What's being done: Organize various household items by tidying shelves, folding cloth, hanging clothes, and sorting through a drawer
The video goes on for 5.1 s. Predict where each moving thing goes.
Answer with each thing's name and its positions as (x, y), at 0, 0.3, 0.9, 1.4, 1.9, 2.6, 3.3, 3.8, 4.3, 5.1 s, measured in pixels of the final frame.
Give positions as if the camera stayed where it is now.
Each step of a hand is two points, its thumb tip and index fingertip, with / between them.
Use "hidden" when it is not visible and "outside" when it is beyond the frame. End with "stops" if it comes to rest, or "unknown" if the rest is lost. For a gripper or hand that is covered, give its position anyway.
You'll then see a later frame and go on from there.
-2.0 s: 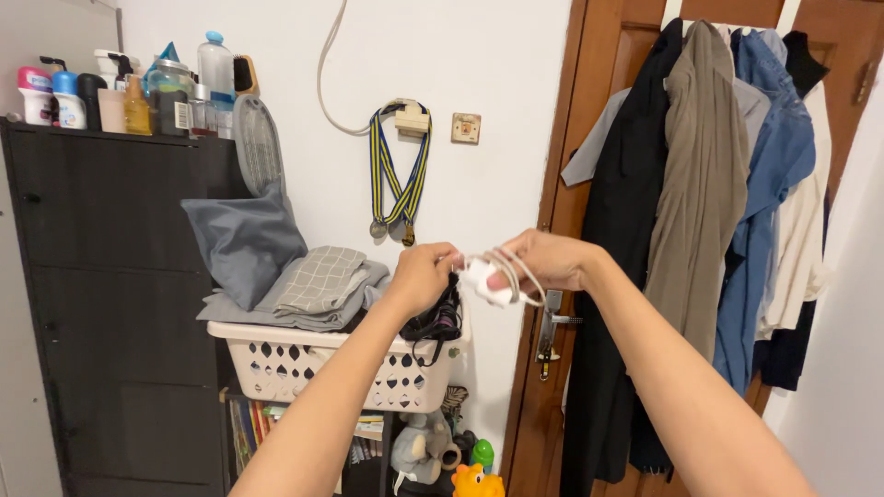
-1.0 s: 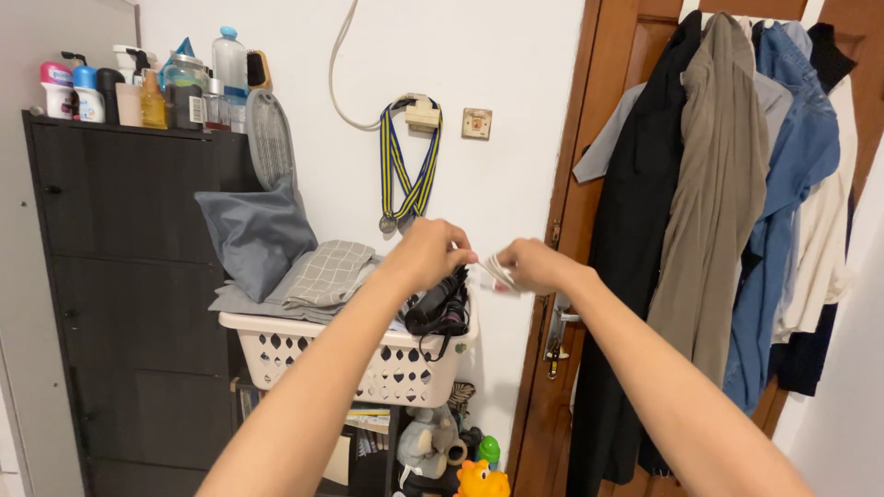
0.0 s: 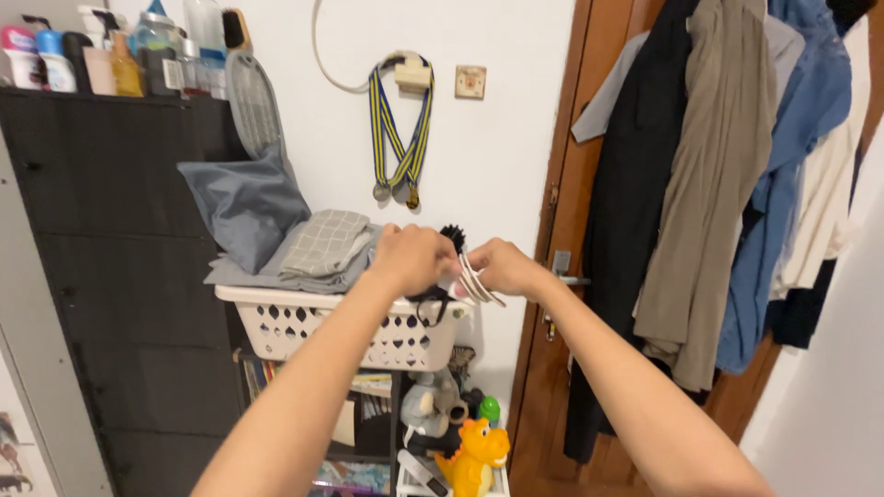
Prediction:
white charger with cable: (471, 279) (460, 276) (458, 270) (446, 304) (448, 411) outside outside outside outside outside
left hand: (453, 261)/(454, 263) (457, 248)/(456, 247) (483, 241)/(457, 247) (455, 283)/(444, 284) (453, 392)/(445, 396) (442, 495)/outside outside outside outside outside
right hand: (460, 289)/(456, 279) (448, 272)/(449, 266) (456, 260)/(455, 259) (463, 293)/(465, 284) (452, 386)/(444, 400) (439, 485)/outside outside outside outside outside

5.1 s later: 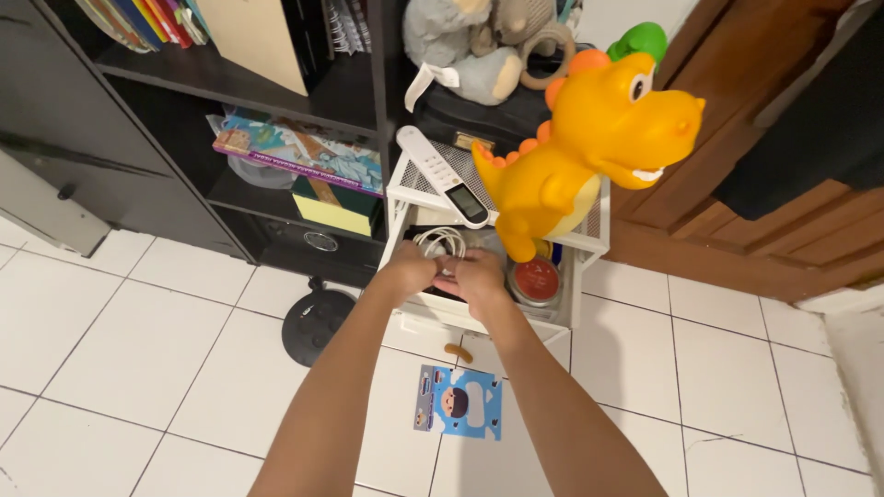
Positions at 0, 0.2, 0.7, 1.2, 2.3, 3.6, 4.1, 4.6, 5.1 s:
white charger with cable: (441, 248) (437, 245) (419, 258) stops
white remote control: (442, 177) (442, 177) (442, 177) (442, 177) (450, 180) (493, 284) stops
left hand: (433, 265)/(423, 265) (445, 257)/(427, 260) (405, 259)/(405, 259) (426, 300)/(404, 293) (434, 289)/(428, 286) (464, 306)/(456, 276) (453, 305)/(447, 286) (453, 299)/(452, 278) (452, 279)/(447, 273)
right hand: (447, 256)/(451, 253) (451, 256)/(452, 251) (433, 259)/(432, 256) (448, 305)/(476, 320) (464, 232)/(477, 197) (553, 302)/(542, 273) (510, 323)/(533, 298) (526, 320)/(531, 304) (530, 297)/(541, 294)

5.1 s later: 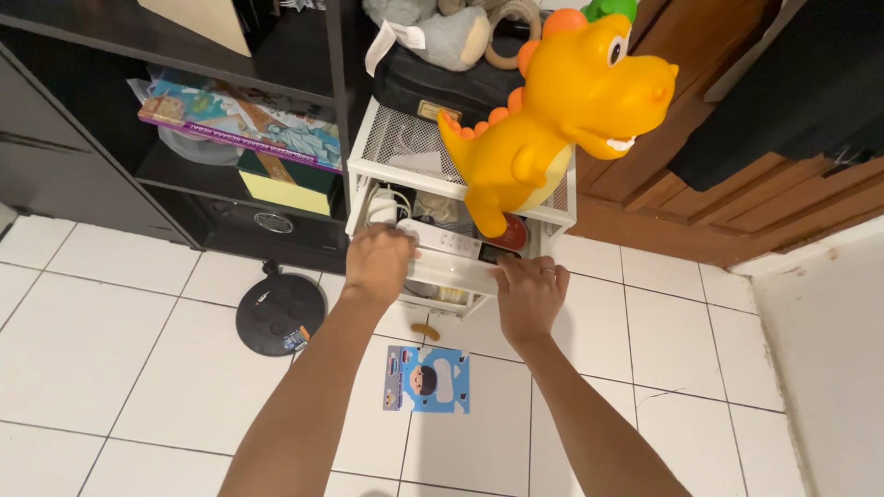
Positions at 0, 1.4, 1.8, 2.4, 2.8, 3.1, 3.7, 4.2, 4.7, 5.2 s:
white mesh drawer: (450, 257) (471, 220) stops
blue sticker book: (427, 380) (427, 380) (427, 380) (424, 384) (419, 373) (413, 355) (429, 358) (409, 338) (405, 342) (401, 353)
small orange sausage-shaped toy: (425, 331) (425, 331) (425, 331) (419, 318) (427, 295) stops
white sticker sheet: hidden hidden hidden (492, 277) (492, 277) (492, 277) (492, 277) (492, 277) (483, 287) (533, 324)
left hand: (409, 253)/(404, 247) (408, 339)/(400, 313) (403, 343)/(402, 322) (399, 362)/(400, 345) (388, 363)/(389, 349) (383, 337)/(390, 326) (425, 375)/(412, 320) (425, 354)/(425, 349) (419, 360)/(413, 352) (412, 366)/(407, 365)
right hand: (490, 268)/(501, 264) (434, 344)/(442, 322) (435, 338)/(436, 319) (429, 320)/(435, 310) (442, 298)/(441, 285) (446, 311)/(442, 304) (455, 334)/(461, 333) (492, 306)/(501, 299) (482, 309)/(490, 306) (511, 333)/(523, 337)

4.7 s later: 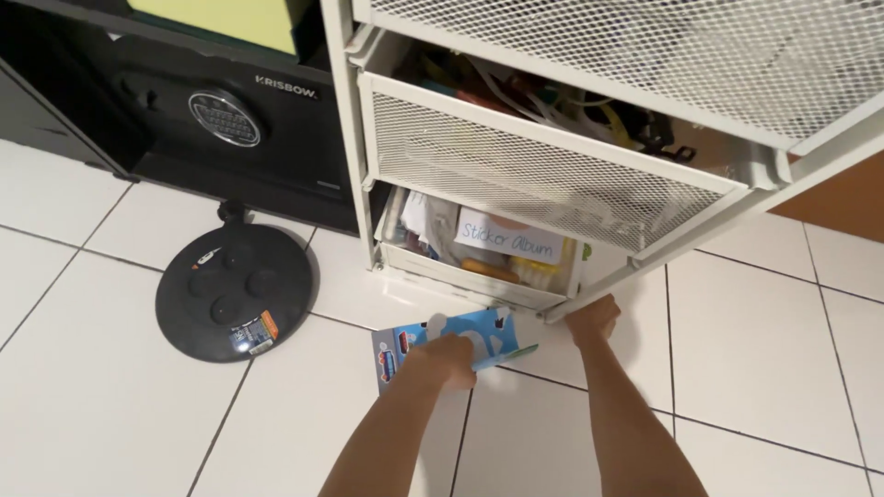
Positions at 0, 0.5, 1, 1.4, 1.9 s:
blue sticker book: (449, 347) (438, 363) (437, 352) outside hidden
white sticker sheet: (590, 262) (710, 333) (566, 476) hidden hidden
left hand: (469, 379)/(459, 364) (455, 387)/(448, 383) (396, 328)/(363, 341) (259, 350)/(219, 305) unknown
right hand: (570, 304)/(582, 301) (626, 347)/(648, 356) (590, 396)/(584, 389) (706, 308)/(688, 285) unknown

